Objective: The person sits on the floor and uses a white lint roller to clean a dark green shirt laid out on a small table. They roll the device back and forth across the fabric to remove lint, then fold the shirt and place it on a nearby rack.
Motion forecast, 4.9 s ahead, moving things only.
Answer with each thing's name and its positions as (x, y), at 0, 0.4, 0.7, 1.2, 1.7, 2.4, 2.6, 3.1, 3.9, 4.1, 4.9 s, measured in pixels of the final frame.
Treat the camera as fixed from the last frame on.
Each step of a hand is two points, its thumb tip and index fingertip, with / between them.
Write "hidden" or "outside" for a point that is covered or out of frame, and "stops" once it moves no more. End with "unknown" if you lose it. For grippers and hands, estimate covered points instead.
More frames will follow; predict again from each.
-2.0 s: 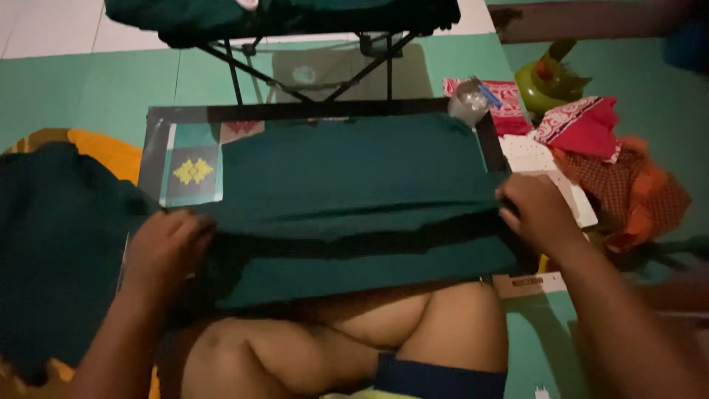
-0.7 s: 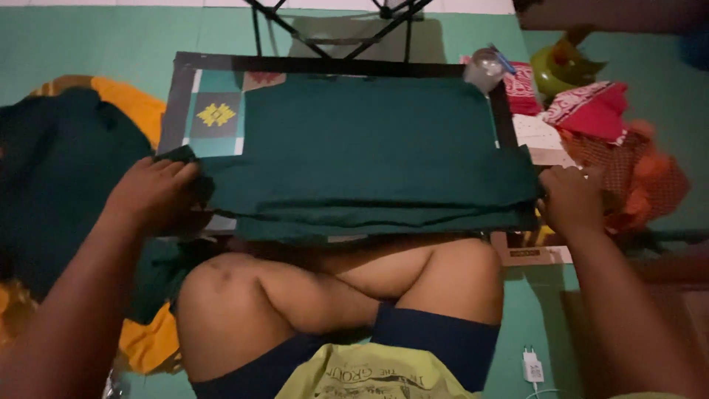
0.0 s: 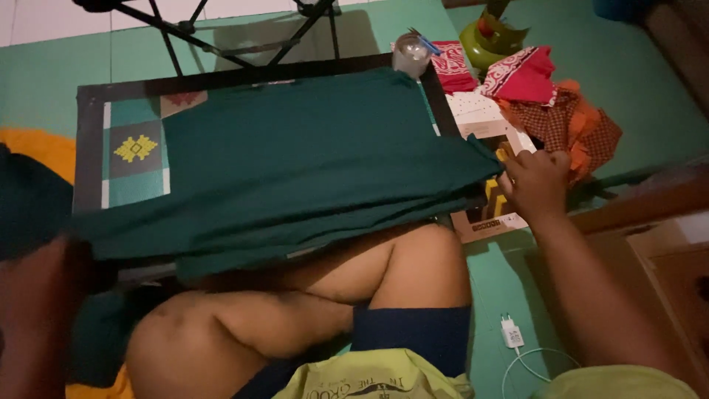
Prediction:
dark green shirt: (305, 166) (304, 170) (307, 167) (305, 164) (297, 163) (298, 150) (296, 151) (301, 151) (285, 163) stops
white lint roller: hidden hidden hidden hidden hidden hidden hidden hidden outside outside (314, 158)
right hand: (504, 174)/(508, 162) (482, 161)/(487, 162) (483, 163)/(482, 163) (481, 153)/(480, 147) (348, 159)/(344, 133) (339, 218)/(322, 197) (344, 213)/(336, 205) (337, 216)/(343, 212) outside outside (365, 143)/(358, 157)

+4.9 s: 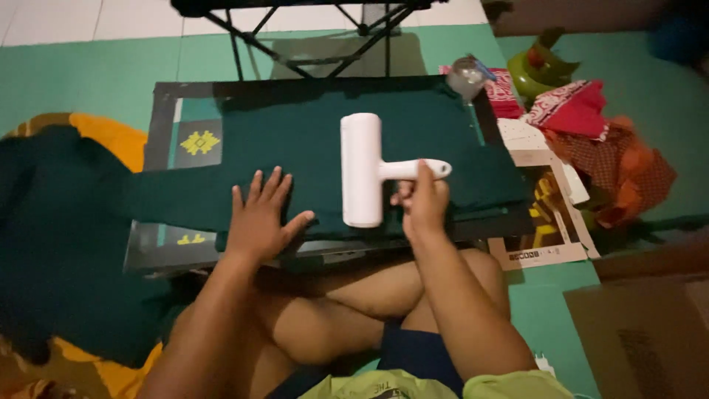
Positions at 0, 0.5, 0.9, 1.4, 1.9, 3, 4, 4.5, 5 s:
dark green shirt: (330, 164) (330, 164) (330, 164) (330, 164) (341, 163) (311, 173) (329, 160) stops
white lint roller: (368, 170) (366, 183) (484, 191) (418, 178) (486, 188) (455, 192) (461, 188) (487, 167) (463, 189)
left hand: (310, 214)/(289, 182) (334, 189)/(317, 163) (337, 188)/(316, 162) (347, 194)/(315, 164) (292, 189)/(265, 166) (211, 180)/(190, 178) (352, 205)/(326, 177) stops
right hand: (421, 160)/(412, 173) (400, 166)/(393, 168) (526, 173)/(521, 174) (467, 161)/(459, 160) (528, 167)/(526, 173) (491, 172)/(489, 169) (497, 159)/(499, 164) (536, 147)/(537, 150) (497, 159)/(498, 164)

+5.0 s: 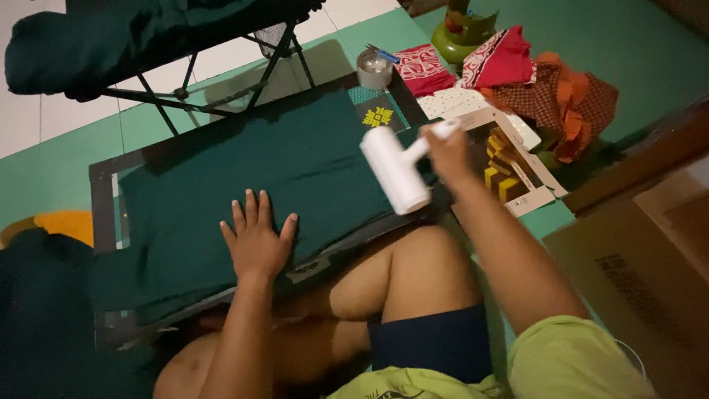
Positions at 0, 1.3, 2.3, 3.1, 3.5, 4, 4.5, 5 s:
white lint roller: (400, 167) (362, 187) (402, 164) (398, 160) (462, 126) (339, 185) (453, 142) (390, 162)
left hand: (293, 214)/(263, 195) (292, 213)/(261, 194) (292, 213)/(262, 194) (291, 214)/(260, 193) (294, 215)/(259, 190) (279, 218)/(252, 193) (287, 217)/(256, 192) (290, 217)/(264, 195)
right hand: (421, 129)/(424, 133) (386, 151)/(384, 151) (423, 126)/(428, 128) (421, 122)/(425, 128) (504, 96)/(514, 80) (368, 150)/(371, 154) (488, 110)/(497, 103) (420, 125)/(423, 135)

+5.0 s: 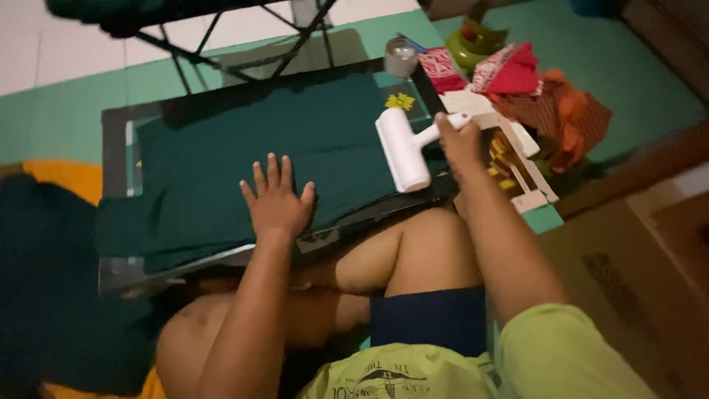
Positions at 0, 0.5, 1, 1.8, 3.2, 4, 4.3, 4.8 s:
dark green shirt: (268, 153) (279, 153) (298, 162) (307, 166) (317, 147) stops
white lint roller: (408, 147) (503, 121) (499, 123) (376, 128) (187, 225) (158, 221) (92, 246) (209, 202)
left hand: (310, 185)/(285, 162) (333, 194)/(320, 162) (398, 173)/(377, 143) (414, 195)/(403, 173) (159, 239)/(147, 232) (100, 222)/(106, 218) (21, 253)/(28, 246) (149, 193)/(156, 190)
right hand: (442, 116)/(443, 126) (547, 96)/(550, 108) (537, 128)/(515, 121) (431, 117)/(406, 120) (320, 177)/(319, 166) stops

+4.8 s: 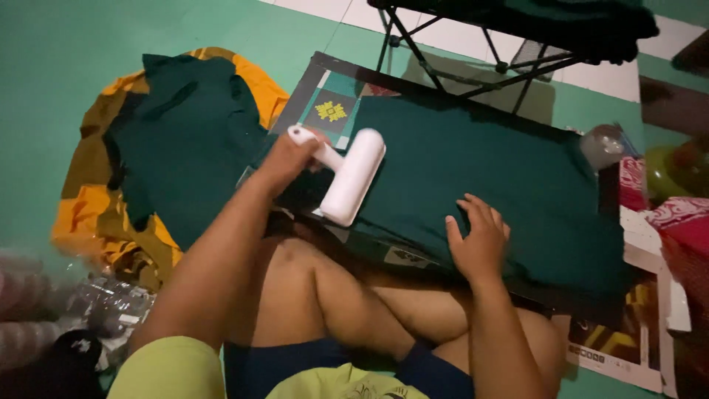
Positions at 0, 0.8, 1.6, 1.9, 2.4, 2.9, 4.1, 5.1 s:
white lint roller: (349, 174) (326, 142) (279, 133) (329, 166) (255, 142) (339, 167) (287, 156) (522, 205)
left hand: (315, 140)/(320, 140) (281, 118)/(286, 116) (227, 117)/(240, 115) (288, 135)/(297, 134) (209, 112)/(218, 109) (309, 139)/(309, 143) (242, 135)/(251, 133) (465, 275)/(470, 239)
right hand: (450, 217)/(458, 203) (451, 216)/(460, 203) (452, 221)/(464, 203) (454, 223)/(467, 205) (457, 225)/(469, 207) (454, 222)/(463, 210) (460, 224)/(472, 207) (492, 236)/(489, 222)

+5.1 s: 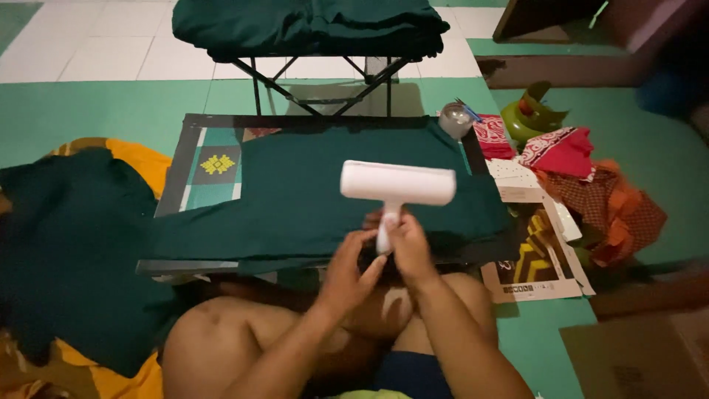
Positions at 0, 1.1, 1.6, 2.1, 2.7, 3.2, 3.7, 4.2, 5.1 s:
white lint roller: (397, 187) (387, 185) (341, 161) (407, 160) (397, 158) (448, 157) (421, 161) (445, 151) (454, 160)
left hand: (378, 262)/(369, 231) (308, 234)/(298, 206) (293, 179)/(273, 162) (291, 179)/(271, 162) (289, 160)/(265, 144) stops
right hand: (386, 220)/(381, 211) (399, 212)/(399, 191) (371, 152)/(370, 149) (435, 139)/(437, 140) (429, 138)/(427, 139) (478, 135)/(479, 134) (451, 140)/(451, 139) (472, 129)/(474, 128) (483, 138)/(484, 137)

